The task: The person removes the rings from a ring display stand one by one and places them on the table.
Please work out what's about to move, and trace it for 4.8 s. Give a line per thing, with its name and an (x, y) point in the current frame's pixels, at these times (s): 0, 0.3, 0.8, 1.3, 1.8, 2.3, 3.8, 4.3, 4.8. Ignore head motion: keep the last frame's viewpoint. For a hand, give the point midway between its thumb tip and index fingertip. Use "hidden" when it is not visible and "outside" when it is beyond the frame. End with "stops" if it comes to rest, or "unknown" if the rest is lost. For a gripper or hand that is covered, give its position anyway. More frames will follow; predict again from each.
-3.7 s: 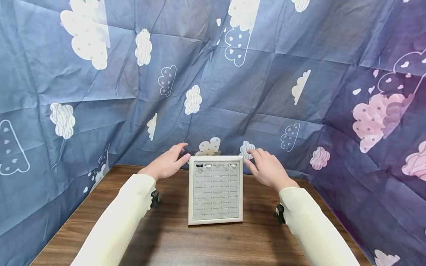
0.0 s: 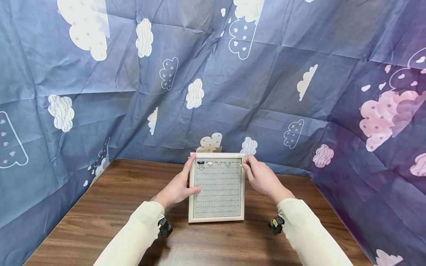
gold ring with pale top: (242, 165) (249, 168) (257, 174) (260, 183) (256, 193) (253, 200) stops
right hand: (251, 166) (258, 168) (266, 173) (269, 183) (265, 193) (261, 199) (247, 170) (237, 166) (234, 165)

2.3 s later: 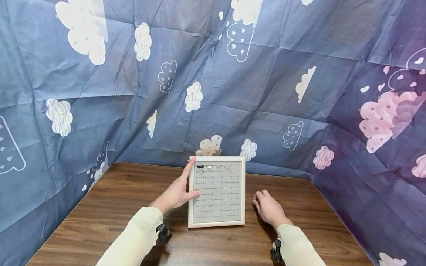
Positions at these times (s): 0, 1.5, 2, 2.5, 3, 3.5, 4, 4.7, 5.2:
thin silver ring: (226, 168) (226, 168) (226, 168) (225, 168) (226, 169) (227, 169) (233, 170) (253, 175) (260, 180)
right hand: (261, 202) (247, 172) (236, 168) (234, 167) (234, 168) (235, 170) (241, 171) (261, 175) (268, 180)

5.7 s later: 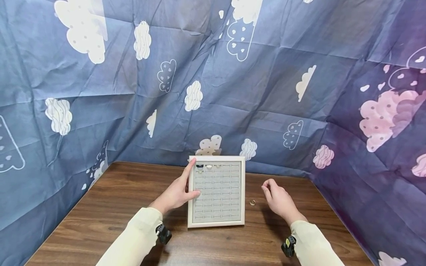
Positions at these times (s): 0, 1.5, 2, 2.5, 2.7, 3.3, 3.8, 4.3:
thin silver ring: (262, 187) (261, 204) stops
right hand: (271, 187) (269, 204) (268, 202) (266, 189) (263, 185) (256, 177) (247, 174) (239, 174)

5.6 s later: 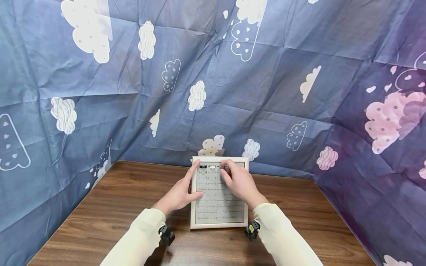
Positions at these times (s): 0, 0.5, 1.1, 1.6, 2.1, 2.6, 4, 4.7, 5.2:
thin gold ring: (220, 168) (221, 169) (222, 171) (227, 172) (234, 174) (246, 177) (255, 205) (255, 211) (255, 211)
right hand: (227, 169) (229, 169) (230, 171) (234, 173) (242, 175) (255, 178) (265, 204) (263, 211) (263, 212)

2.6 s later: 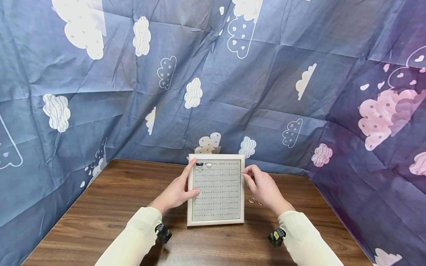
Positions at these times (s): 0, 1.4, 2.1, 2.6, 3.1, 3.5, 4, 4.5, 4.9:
thin gold ring: (242, 174) (251, 201) (251, 207) stops
right hand: (251, 175) (261, 201) (259, 207) (259, 209) (259, 197) (258, 189) (251, 178) (238, 175) (229, 173)

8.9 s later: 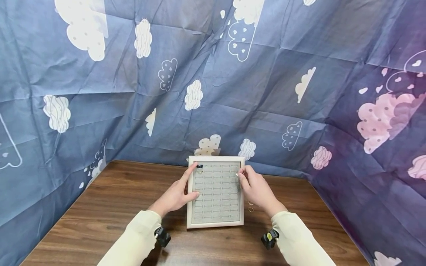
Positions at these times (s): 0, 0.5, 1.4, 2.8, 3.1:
ring with white stone: (237, 174) (248, 179) (261, 192) (258, 207) (257, 208)
right hand: (246, 175) (257, 178) (270, 192) (267, 209) (267, 208)

